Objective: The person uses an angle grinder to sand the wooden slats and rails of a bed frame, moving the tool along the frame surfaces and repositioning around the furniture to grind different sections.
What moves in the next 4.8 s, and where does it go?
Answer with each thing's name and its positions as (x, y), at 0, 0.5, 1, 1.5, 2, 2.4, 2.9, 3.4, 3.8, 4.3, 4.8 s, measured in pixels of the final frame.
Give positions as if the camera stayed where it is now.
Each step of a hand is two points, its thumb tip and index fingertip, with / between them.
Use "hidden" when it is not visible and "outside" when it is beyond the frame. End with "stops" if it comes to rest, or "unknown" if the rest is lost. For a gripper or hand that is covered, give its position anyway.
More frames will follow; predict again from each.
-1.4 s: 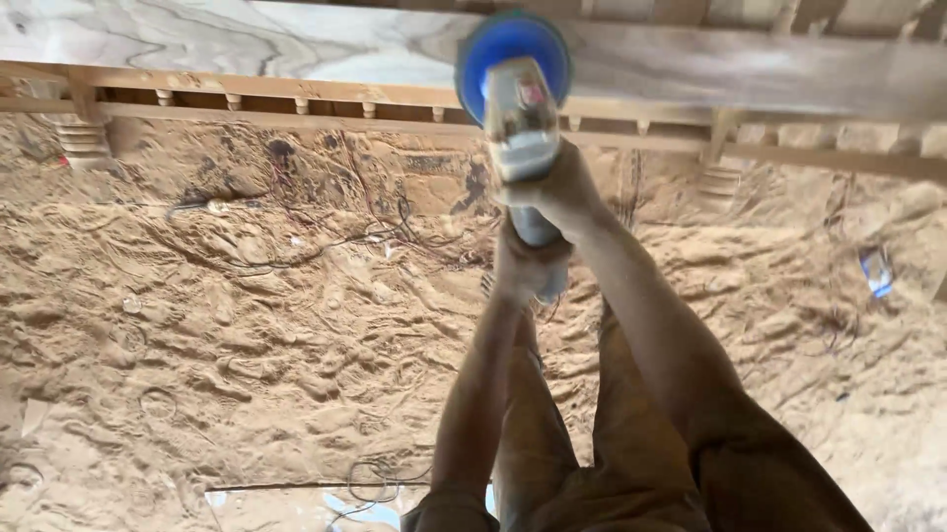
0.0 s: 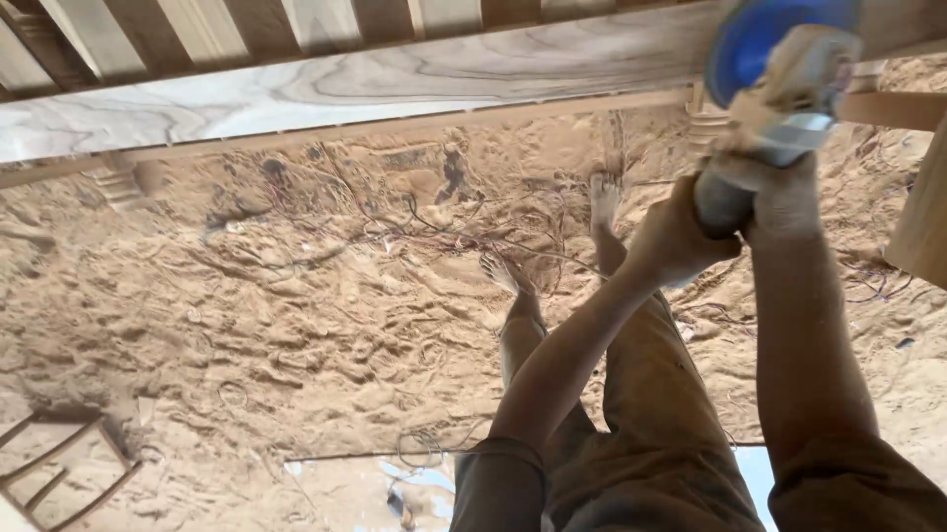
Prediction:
angle grinder with blue disc: (775, 121) (492, 149) (805, 157) (825, 91) (761, 159) (715, 140) (792, 104) (737, 140) (738, 152) (821, 81) (748, 153)
left hand: (738, 248)/(701, 178) (556, 245)/(537, 210) (766, 275)/(723, 207) (784, 233)/(752, 158) (714, 272)/(684, 213) (705, 262)/(671, 193) (757, 239)/(719, 163) (725, 256)/(688, 188) (710, 265)/(680, 197) (779, 223)/(747, 144) (705, 269)/(674, 210)
right hand: (718, 169)/(738, 128) (483, 219)/(492, 164) (768, 211)/(787, 141) (786, 135)/(789, 101) (736, 188)/(747, 152) (681, 188)/(702, 150) (753, 148)/(763, 107) (714, 180)/(731, 141) (709, 184)/(715, 154) (786, 124)/(791, 87) (715, 182)/(730, 141)

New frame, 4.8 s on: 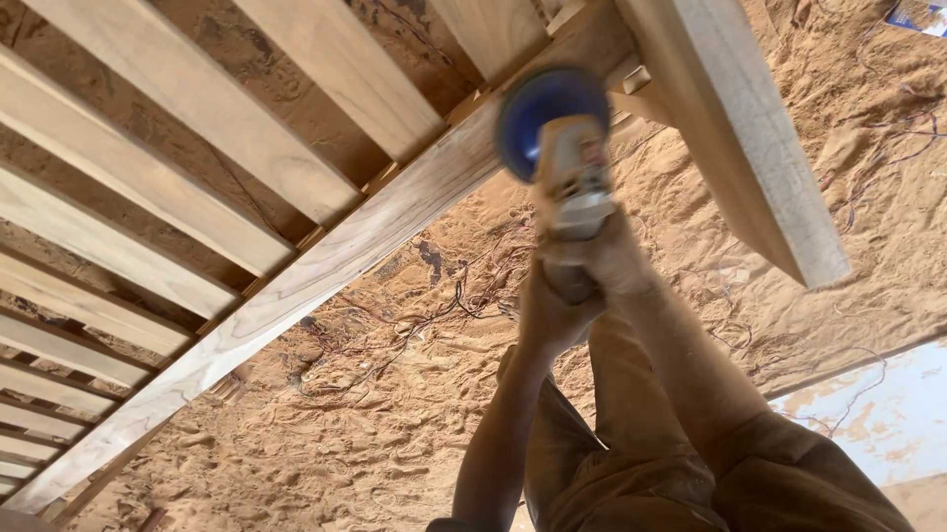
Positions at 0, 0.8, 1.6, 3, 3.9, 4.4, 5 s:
angle grinder with blue disc: (573, 189) (490, 193) (470, 220) (433, 252) (493, 215) (440, 236) (619, 126)
left hand: (603, 295)/(559, 250) (558, 286)/(541, 256) (542, 298)/(504, 259) (513, 316)/(479, 282) (557, 295)/(519, 254) (526, 305)/(500, 275) (661, 249)/(612, 206)
right hand: (535, 248)/(546, 194) (471, 262)/(482, 214) (451, 278)/(454, 222) (442, 313)/(439, 267) (472, 282)/(460, 239) (446, 300)/(445, 244) (580, 203)/(585, 135)

